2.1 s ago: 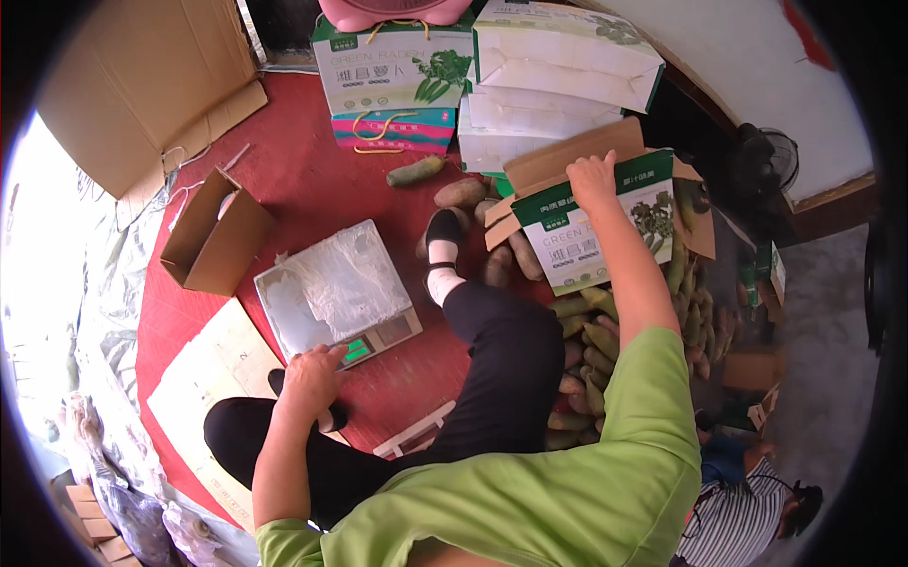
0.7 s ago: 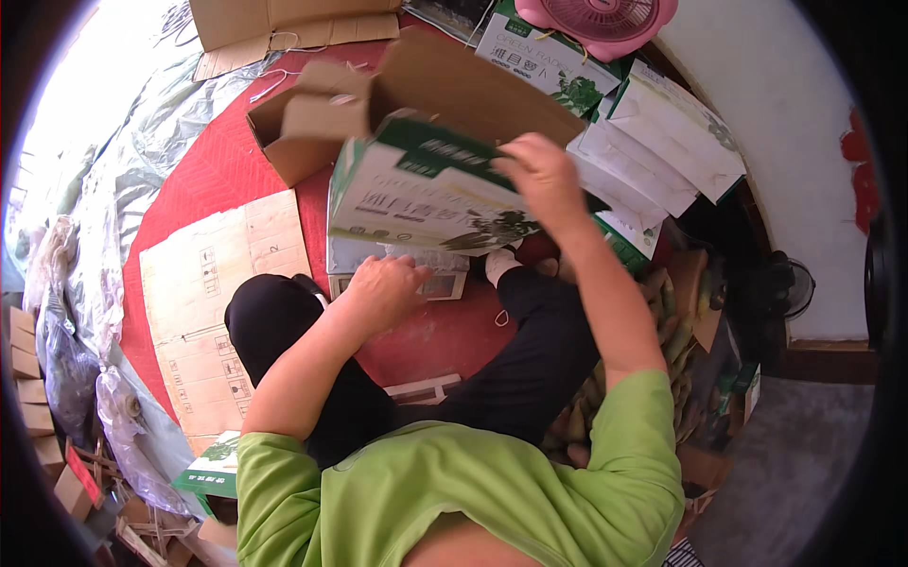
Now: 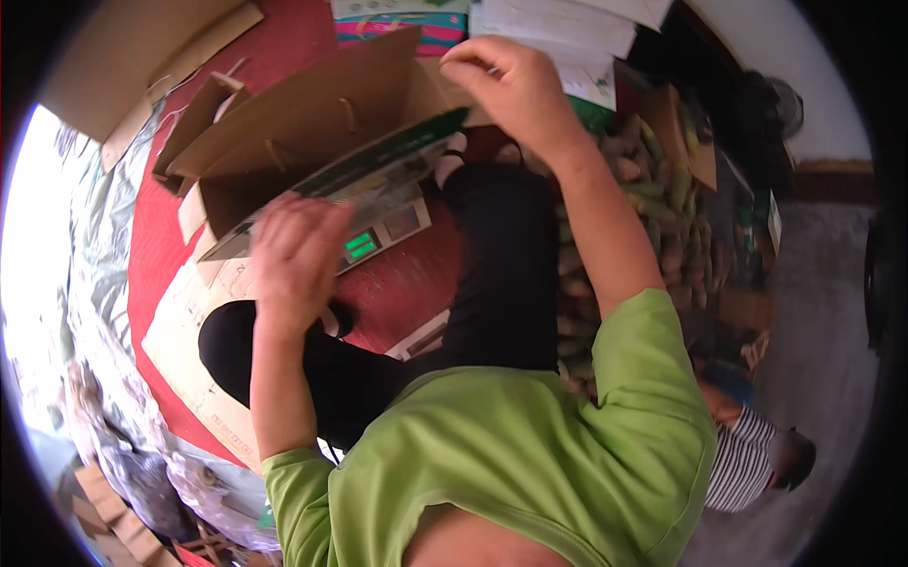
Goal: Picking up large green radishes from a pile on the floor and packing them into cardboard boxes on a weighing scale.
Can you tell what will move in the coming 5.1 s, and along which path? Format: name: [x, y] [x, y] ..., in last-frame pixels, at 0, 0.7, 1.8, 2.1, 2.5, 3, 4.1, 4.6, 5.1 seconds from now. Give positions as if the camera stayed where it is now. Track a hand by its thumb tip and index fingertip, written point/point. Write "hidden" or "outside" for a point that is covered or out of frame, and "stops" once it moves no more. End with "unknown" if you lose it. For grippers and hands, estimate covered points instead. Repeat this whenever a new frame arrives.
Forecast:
green and white cardboard radish box: [319, 156] [345, 151] [335, 145] [331, 149] [329, 148] [331, 160] [339, 147] [333, 166] [308, 164]
brownish radish: hidden [522, 292] [550, 199] [560, 161] [412, 53] [368, 159] hidden hidden hidden
left hand: [340, 231]/[346, 205] [277, 221]/[277, 192] [283, 230]/[287, 214] [286, 228]/[293, 211] [288, 224]/[296, 211] [280, 234]/[292, 215] [252, 222]/[251, 210] [262, 232]/[268, 215] [282, 220]/[292, 199]
right hand: [451, 76]/[453, 68] [537, 289]/[538, 290] [520, 278]/[531, 272] [544, 193]/[562, 161] [438, 100]/[421, 22] [403, 155]/[372, 139] [589, 303]/[594, 289] [580, 285]/[589, 274] [612, 286]/[618, 277]

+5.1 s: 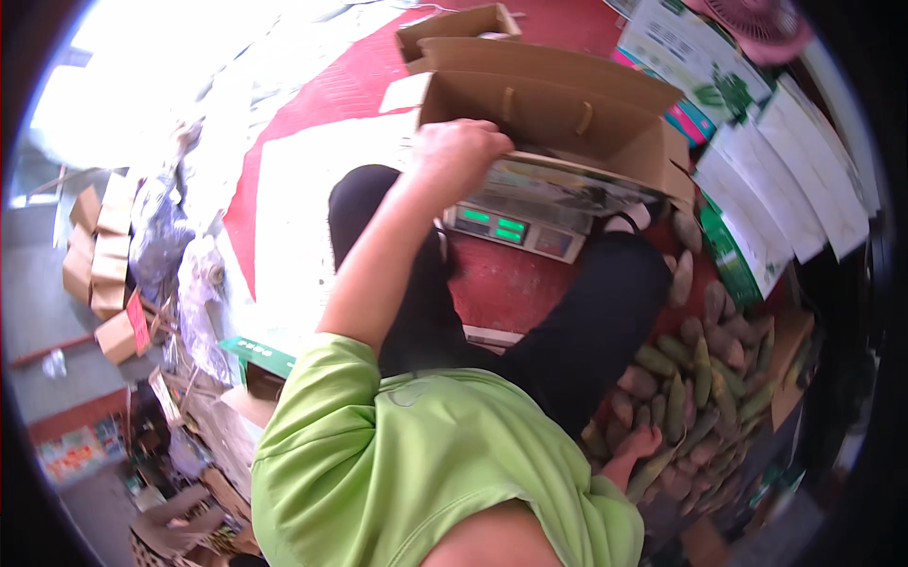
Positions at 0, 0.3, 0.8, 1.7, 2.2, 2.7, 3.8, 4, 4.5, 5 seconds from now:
green and white cardboard radish box: [546, 135] [524, 139] [521, 140] [503, 121] [522, 136] [541, 153] [572, 142] [562, 143] [546, 138] [536, 136]
green radish with long root: hidden hidden hidden [585, 141] hidden hidden [543, 165] stops
green radish: hidden hidden hidden hidden hidden hidden [590, 395] [622, 366] [707, 166] [570, 157]
left hand: [493, 154]/[512, 147] [505, 165]/[520, 161] [513, 162]/[518, 166] [524, 171]/[522, 171] [516, 171]/[515, 174] [473, 153]/[494, 143] [485, 164]/[501, 154] [484, 172]/[503, 161] [483, 181]/[501, 169] [494, 202]/[507, 184]
right hand: [646, 431]/[657, 429] [664, 394]/[672, 391] [763, 350]/[764, 348] [569, 105]/[554, 94] [731, 149]/[726, 133] [614, 368]/[619, 360] [575, 410]/[596, 408] [605, 383]/[627, 375] [690, 211]/[717, 153] [595, 177]/[592, 147]

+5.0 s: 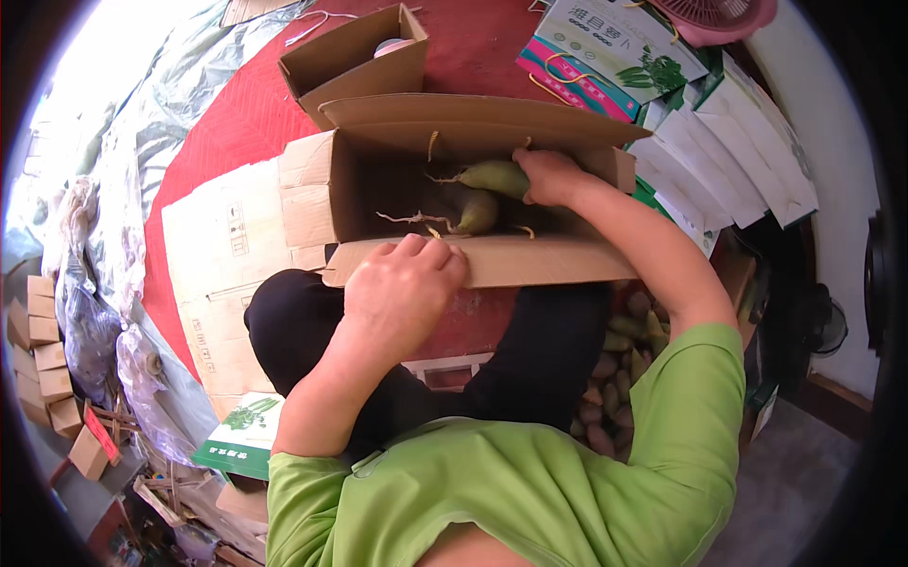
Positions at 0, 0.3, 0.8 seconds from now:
green radish with long root: [475, 211] [475, 209] [460, 201]
green radish: [498, 177] [481, 168] hidden
right hand: [528, 195]/[520, 161] [469, 193]/[487, 191] [451, 196]/[447, 172]

